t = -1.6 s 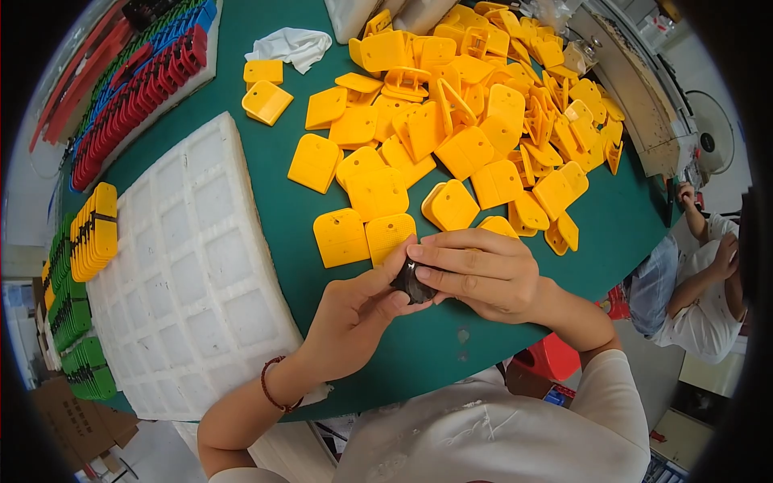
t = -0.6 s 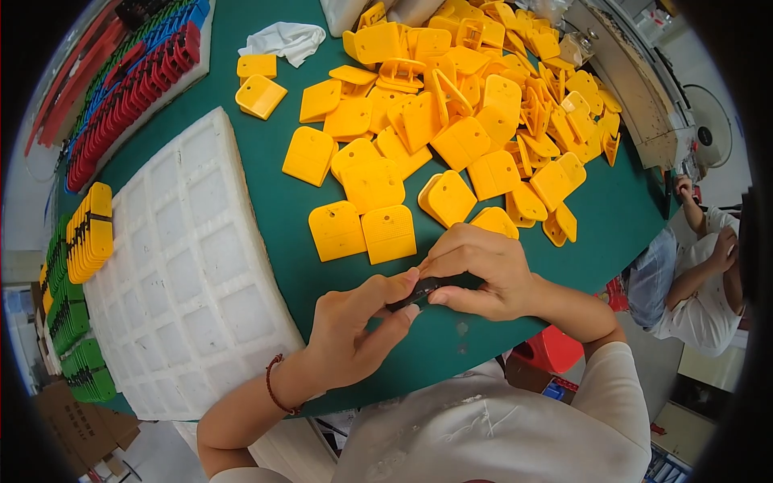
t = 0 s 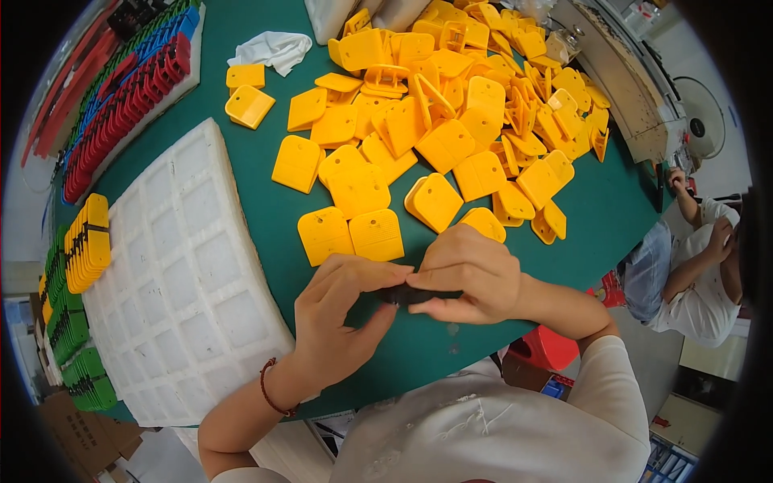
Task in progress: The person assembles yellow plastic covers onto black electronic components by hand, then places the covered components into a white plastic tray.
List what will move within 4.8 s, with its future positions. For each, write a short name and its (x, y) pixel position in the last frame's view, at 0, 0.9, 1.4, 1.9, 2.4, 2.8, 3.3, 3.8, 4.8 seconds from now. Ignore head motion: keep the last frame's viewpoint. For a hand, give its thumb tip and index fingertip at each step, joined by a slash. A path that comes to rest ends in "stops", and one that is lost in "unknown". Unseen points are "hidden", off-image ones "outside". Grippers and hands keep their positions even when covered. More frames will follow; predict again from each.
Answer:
black round electronic component: (411, 293) (412, 303) (400, 276) (386, 266) (389, 278) (350, 276) (392, 272) (407, 284) (240, 219)
yellow plastic clip cover: (434, 202) (434, 202) (434, 202) (450, 214) (414, 258) (358, 304) (368, 303) (380, 311) (239, 241)
yellow plastic clip cover: (376, 234) (376, 234) (376, 234) (376, 234) (376, 234) (376, 236) (399, 243) (444, 217) (251, 167)
left hand: (391, 299)/(398, 278) (402, 315)/(382, 307) (390, 296)/(375, 262) (371, 282)/(349, 254) (374, 289)/(362, 268) (312, 260)/(331, 233) (381, 296)/(364, 245) (405, 306)/(395, 259) (235, 206)/(219, 174)
right hand: (414, 306)/(416, 278) (415, 308)/(409, 290) (441, 211)/(421, 186) (466, 231)/(475, 198) (447, 262)/(446, 235) (395, 255)/(388, 210) (408, 249)/(415, 230) (456, 210)/(458, 164) (465, 243)/(431, 184)

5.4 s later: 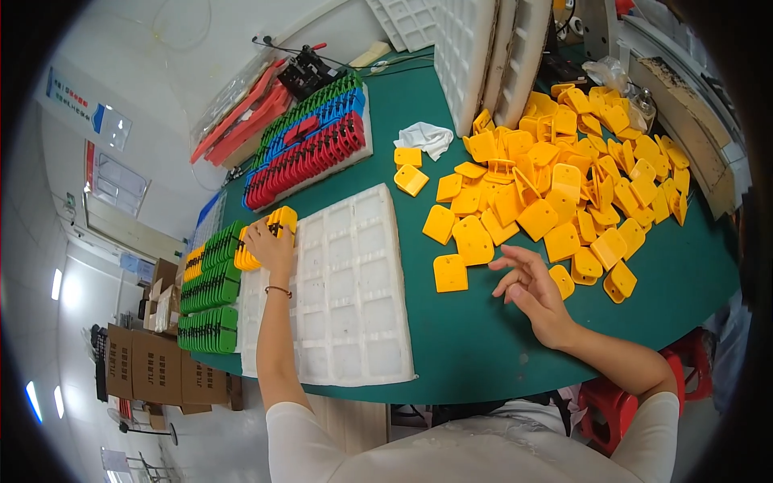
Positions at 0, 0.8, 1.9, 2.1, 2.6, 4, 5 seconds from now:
black round electronic component: (275, 228) (296, 231) hidden hidden hidden hidden hidden
left hand: (284, 228)/(266, 219) (474, 327)/(478, 303) (468, 298)/(468, 275) (470, 304)/(473, 280) (474, 327)/(482, 311) (434, 416)/(441, 412) (452, 387)/(464, 380)
right hand: (512, 290)/(505, 250) (493, 299)/(489, 268) (490, 296)/(485, 272) (498, 290)/(493, 264) (549, 372)/(555, 353) (596, 297)/(603, 277) (605, 302)/(609, 288)

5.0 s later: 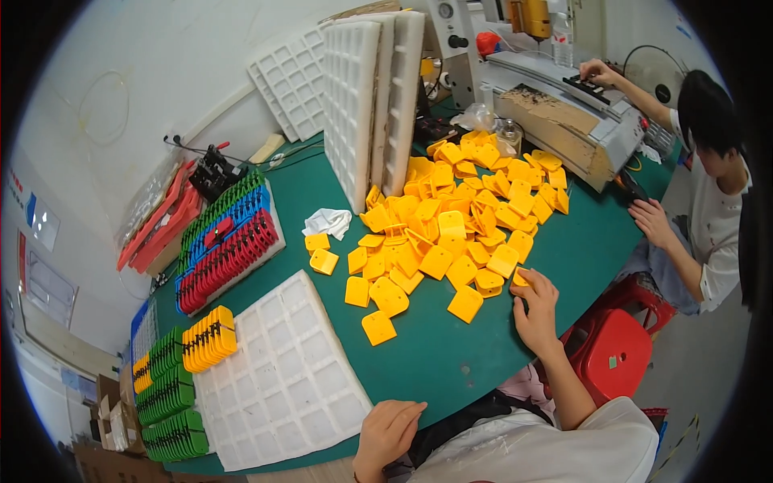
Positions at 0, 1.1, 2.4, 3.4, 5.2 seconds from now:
left hand: (417, 416)/(423, 405) (421, 426)/(419, 421) (474, 462)/(485, 457) (505, 476)/(515, 482) outside
right hand: (520, 302)/(518, 290) (478, 312)/(471, 310) (442, 316)/(437, 313) (442, 313)/(438, 310) unknown

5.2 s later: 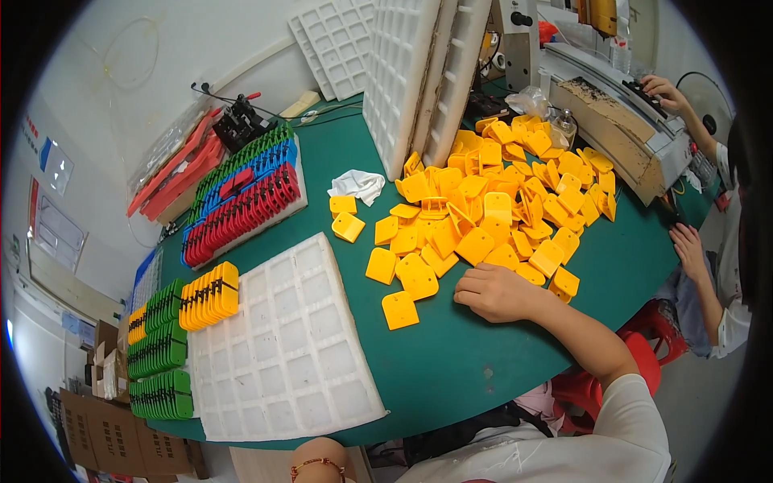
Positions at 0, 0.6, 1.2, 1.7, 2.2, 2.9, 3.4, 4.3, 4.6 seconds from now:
left hand: outside outside outside/(451, 482) outside outside outside (452, 452)/(452, 446) stops

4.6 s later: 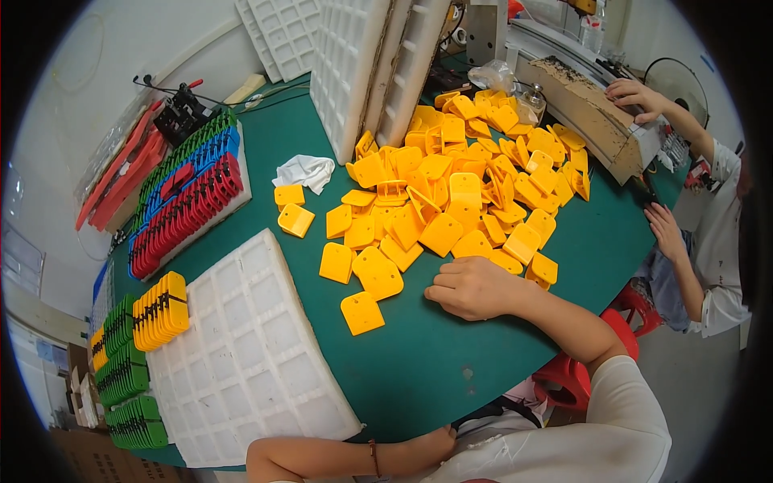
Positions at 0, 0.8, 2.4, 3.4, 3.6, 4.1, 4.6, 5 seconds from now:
right hand: (443, 304)/(442, 297) (444, 304)/(443, 296) (444, 303)/(443, 297) (437, 294)/(449, 289) (434, 296)/(452, 287) (427, 316)/(430, 300) (427, 315)/(416, 300) (438, 309)/(415, 304)

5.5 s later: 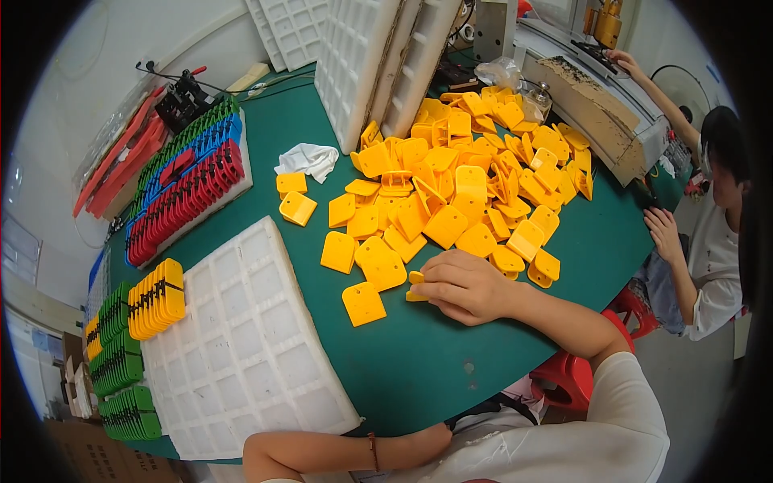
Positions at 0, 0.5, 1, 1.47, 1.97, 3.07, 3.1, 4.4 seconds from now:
yellow plastic clip cover: (418, 286) (416, 288) (415, 288) (420, 285) (418, 277) (427, 271) stops
black round electronic component: hidden hidden hidden hidden hidden (599, 232) (600, 232) (402, 315)
left hand: (431, 440)/(430, 430) (432, 440)/(430, 429) (431, 439)/(432, 428) (432, 438)/(430, 428) (431, 438)/(429, 427) (460, 447)/(479, 439) (460, 445)/(479, 437) (373, 301)/(404, 286)
right hand: (437, 301)/(419, 293) (435, 306)/(419, 299) (437, 306)/(419, 298) (437, 301)/(415, 294) (435, 295)/(430, 290) (584, 248)/(626, 205) (584, 245)/(626, 204) (439, 325)/(410, 292)

